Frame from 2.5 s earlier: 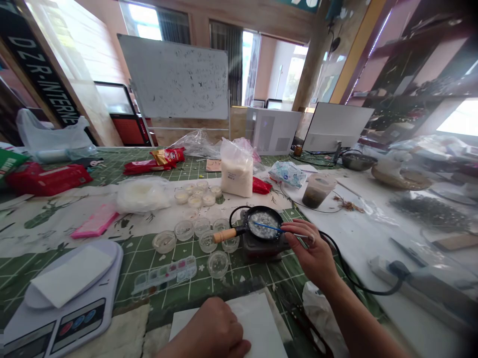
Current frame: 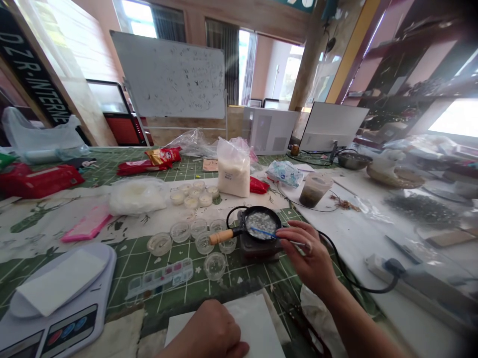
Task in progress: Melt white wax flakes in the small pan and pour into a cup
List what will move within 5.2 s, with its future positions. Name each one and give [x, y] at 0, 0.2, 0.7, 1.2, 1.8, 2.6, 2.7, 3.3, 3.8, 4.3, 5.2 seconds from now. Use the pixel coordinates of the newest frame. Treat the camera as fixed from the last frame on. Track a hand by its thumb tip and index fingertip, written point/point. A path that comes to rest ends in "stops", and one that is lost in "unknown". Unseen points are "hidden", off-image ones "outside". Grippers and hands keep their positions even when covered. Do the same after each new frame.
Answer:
blue and silver stirring tool: [279, 238] [297, 225] [283, 233] [298, 226] [301, 230] [289, 230] [278, 236] [286, 231] [293, 230] [281, 238] [304, 231]
right hand: [291, 236]/[286, 234] [293, 229]/[289, 224] [290, 230]/[285, 228] [293, 227]/[289, 224] [299, 227]/[293, 228] [292, 231]/[286, 227] [288, 234]/[281, 230] [291, 233]/[284, 229] [292, 234]/[286, 231] [287, 236]/[280, 233] [298, 231]/[291, 231]

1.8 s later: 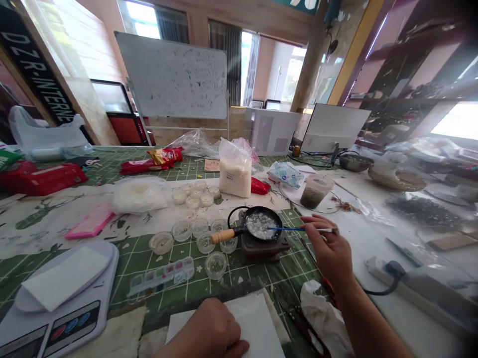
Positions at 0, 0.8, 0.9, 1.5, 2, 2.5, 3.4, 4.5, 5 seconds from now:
blue and silver stirring tool: [301, 230] [289, 230] [278, 236] [286, 231] [292, 230] [281, 238] [304, 231] [284, 239] [297, 231]
left hand: [238, 342]/[226, 349] [239, 341]/[226, 350] [239, 341]/[226, 351] [245, 341]/[227, 349] [243, 341]/[227, 351] [238, 345]/[226, 350] [238, 342]/[226, 350] [242, 342]/[227, 351] [246, 342]/[237, 357]
right hand: [299, 227]/[293, 228] [292, 231]/[286, 227] [288, 234]/[281, 230] [291, 233]/[284, 229] [292, 234]/[286, 231] [287, 236]/[280, 233] [297, 231]/[291, 232] [290, 236]/[284, 236] [293, 229]/[287, 230]

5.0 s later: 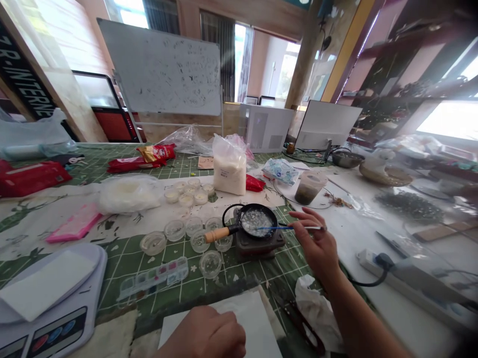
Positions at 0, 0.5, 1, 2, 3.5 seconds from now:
blue and silver stirring tool: [291, 228] [280, 231] [294, 228] [276, 232] [294, 228]
left hand: [241, 341]/[232, 357] [253, 352]/[253, 352] [245, 342]/[235, 348] [244, 326]/[256, 307] [255, 347]/outside

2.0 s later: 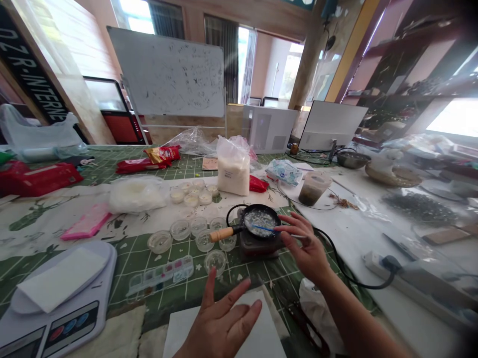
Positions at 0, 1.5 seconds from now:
blue and silver stirring tool: [280, 233] [298, 229]
left hand: [249, 324]/[260, 305] [259, 345]/outside
right hand: [287, 231]/[279, 228] [296, 227]/[289, 228]

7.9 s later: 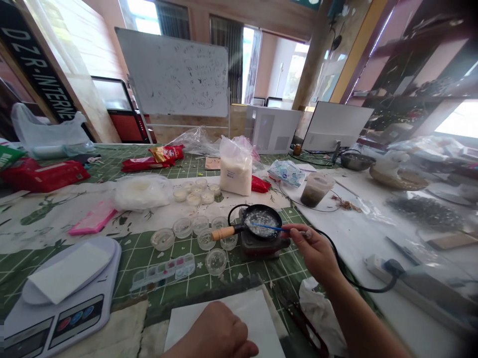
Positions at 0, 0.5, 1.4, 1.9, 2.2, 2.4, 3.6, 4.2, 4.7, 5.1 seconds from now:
blue and silver stirring tool: [282, 230] [303, 221] [302, 224] [308, 220] [312, 220] [310, 220] [297, 232] [303, 224] [278, 235] [294, 229]
right hand: [297, 226]/[290, 226] [305, 220]/[303, 221] [308, 216]/[310, 223] [312, 216]/[314, 220] [316, 216]/[317, 219] [316, 218]/[317, 219] [298, 232]/[295, 231] [298, 228]/[295, 225] [288, 235]/[282, 228] [286, 234]/[281, 228]

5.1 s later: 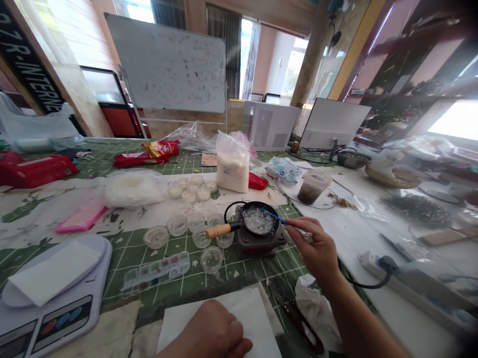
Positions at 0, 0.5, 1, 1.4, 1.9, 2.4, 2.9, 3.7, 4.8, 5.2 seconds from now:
blue and silver stirring tool: [290, 226] [273, 236] [294, 227] [280, 242] [291, 227] [272, 235] [283, 230] [292, 234] [294, 229] [290, 227]
right hand: [282, 231]/[277, 225] [282, 236]/[276, 230] [289, 234]/[285, 231] [288, 240]/[284, 237] [285, 235]/[281, 229] [281, 241]/[275, 233] [284, 237]/[276, 228] [288, 246]/[280, 238] [295, 236]/[288, 232] [291, 234]/[282, 226]

